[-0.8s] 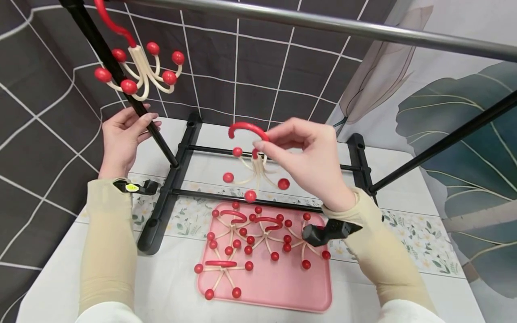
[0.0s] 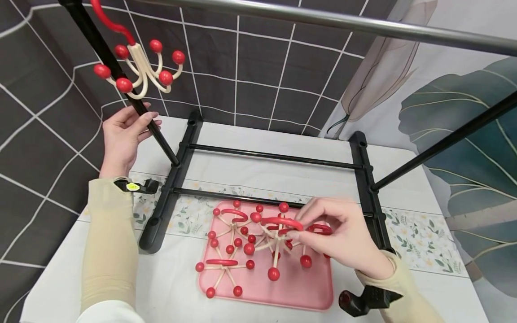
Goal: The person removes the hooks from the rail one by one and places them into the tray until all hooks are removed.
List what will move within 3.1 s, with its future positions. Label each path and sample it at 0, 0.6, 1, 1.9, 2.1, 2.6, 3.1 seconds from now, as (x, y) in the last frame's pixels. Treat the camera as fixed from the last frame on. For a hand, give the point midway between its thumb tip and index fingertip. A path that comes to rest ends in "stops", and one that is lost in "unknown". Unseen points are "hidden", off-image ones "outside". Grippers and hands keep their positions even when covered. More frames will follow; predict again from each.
red and cream multi-prong hook: (278, 239) (274, 268) (275, 270) (270, 273) stops
right hand: (300, 234) (287, 265) (285, 267) (290, 271) (302, 253) (318, 188) (291, 126)

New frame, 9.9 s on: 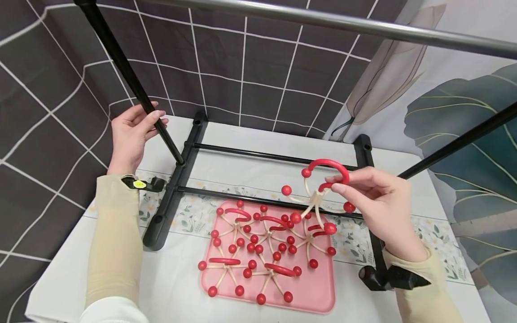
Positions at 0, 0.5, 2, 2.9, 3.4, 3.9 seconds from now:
red and cream multi-prong hook: (317, 196) (329, 229) (313, 273) (313, 281) stops
right hand: (341, 184) (358, 224) (334, 272) (343, 279) (397, 228) unknown

